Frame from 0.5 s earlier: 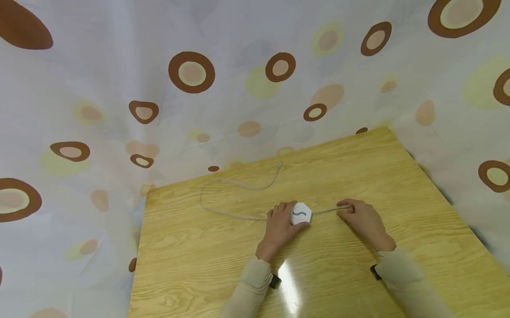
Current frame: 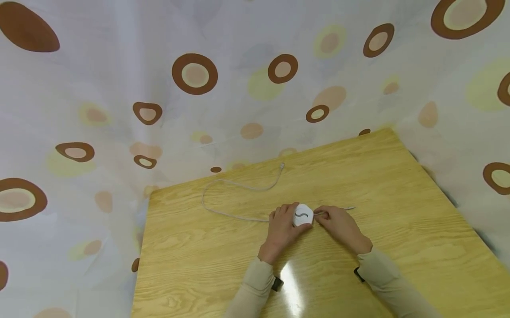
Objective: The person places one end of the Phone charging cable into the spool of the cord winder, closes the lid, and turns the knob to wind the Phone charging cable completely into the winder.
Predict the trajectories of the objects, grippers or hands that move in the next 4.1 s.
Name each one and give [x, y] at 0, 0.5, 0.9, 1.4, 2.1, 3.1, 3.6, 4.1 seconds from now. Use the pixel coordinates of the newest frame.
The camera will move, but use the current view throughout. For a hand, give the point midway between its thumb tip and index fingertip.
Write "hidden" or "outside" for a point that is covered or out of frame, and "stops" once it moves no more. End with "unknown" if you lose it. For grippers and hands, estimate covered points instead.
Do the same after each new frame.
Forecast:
grey phone charging cable: [228, 215] [227, 215] [228, 215] [237, 216] [245, 218] [252, 219] [255, 220] [259, 221]
right hand: [317, 212] [317, 213] [317, 212] [328, 210] [318, 212] [319, 211] [320, 212] [324, 211]

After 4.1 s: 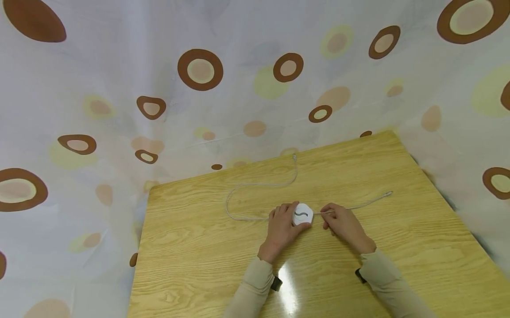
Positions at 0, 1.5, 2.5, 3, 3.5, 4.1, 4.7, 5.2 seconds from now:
white cord winder: [303, 215] [303, 215] [303, 215] [303, 214] [301, 214] [299, 215] [300, 214] [303, 198]
grey phone charging cable: [259, 219] [264, 221] [265, 221] [264, 221] [264, 221] [283, 217] [279, 216] [275, 207]
left hand: [308, 210] [308, 210] [308, 210] [307, 210] [303, 209] [285, 214] [279, 216] [279, 215]
right hand: [324, 211] [322, 212] [321, 207] [315, 210] [308, 212] [301, 212] [301, 213] [302, 196]

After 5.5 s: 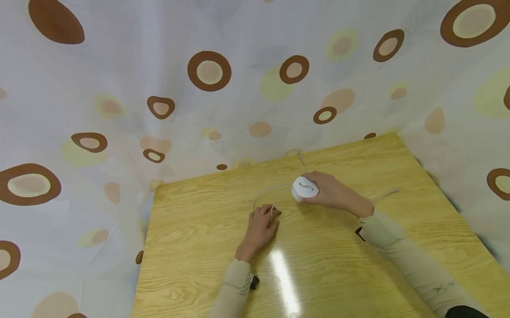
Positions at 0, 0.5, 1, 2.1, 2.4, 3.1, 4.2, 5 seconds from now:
white cord winder: [304, 189] [302, 171] [310, 159] [323, 144] [322, 145] [318, 142] [320, 149] [331, 147]
grey phone charging cable: [276, 201] [275, 184] [278, 171] [282, 157] [282, 152] [281, 145] [288, 150] [296, 150]
left hand: [284, 214] [287, 210] [275, 205] [257, 204] [258, 204] [261, 206] [288, 207] [281, 216]
right hand: [304, 188] [301, 171] [308, 161] [326, 142] [325, 142] [321, 140] [322, 147] [334, 144]

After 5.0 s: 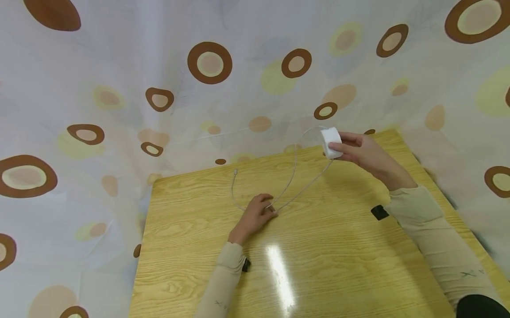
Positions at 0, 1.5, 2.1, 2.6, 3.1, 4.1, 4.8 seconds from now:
white cord winder: [331, 143] [351, 143] [358, 136] [366, 135] [374, 134] [375, 138] [379, 135]
grey phone charging cable: [296, 146] [324, 130] [331, 129] [341, 132] [351, 127] [355, 122] [362, 122]
left hand: [280, 212] [274, 217] [271, 217] [270, 217] [267, 215] [261, 217] [262, 220]
right hand: [335, 140] [352, 142] [357, 137] [367, 135] [375, 134] [375, 137] [378, 135]

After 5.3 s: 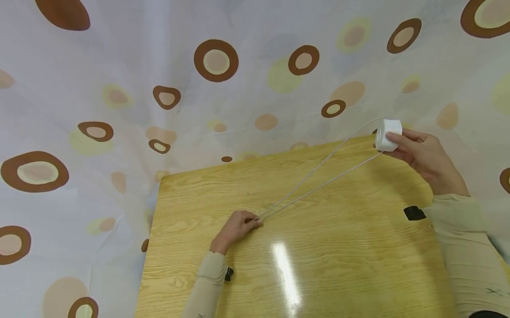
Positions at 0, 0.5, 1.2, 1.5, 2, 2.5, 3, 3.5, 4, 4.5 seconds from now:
white cord winder: [389, 135] [389, 140] [391, 143] [391, 142] [391, 143] [390, 143] [387, 144] [386, 144] [383, 148] [380, 152]
grey phone charging cable: [372, 121] [372, 126] [373, 131] [373, 131] [373, 130] [373, 129] [372, 129] [369, 126] [366, 130] [360, 133]
left hand: [267, 221] [266, 225] [265, 228] [265, 230] [264, 232] [263, 234] [262, 238] [262, 241] [268, 231] [276, 223]
right hand: [388, 136] [390, 140] [392, 143] [393, 142] [391, 143] [392, 144] [389, 146] [387, 146] [385, 149] [381, 152]

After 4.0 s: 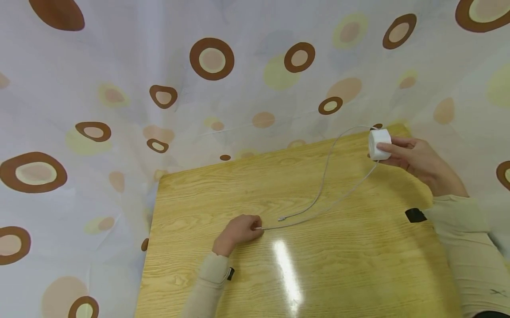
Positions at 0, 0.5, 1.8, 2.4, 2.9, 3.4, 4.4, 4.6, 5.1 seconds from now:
white cord winder: [379, 144] [376, 148] [360, 168] [347, 186] [326, 194] [315, 201] [308, 206] stops
grey phone charging cable: [363, 126] [357, 130] [335, 149] [326, 162] [309, 168] [300, 173] [296, 177] [294, 177] [289, 180]
left hand: [267, 229] [275, 220] [267, 218] [263, 216] [289, 206] [315, 199] [307, 203] stops
right hand: [381, 145] [378, 148] [361, 163] [344, 178] [327, 184] [316, 191] [312, 202] [310, 201] [307, 200]

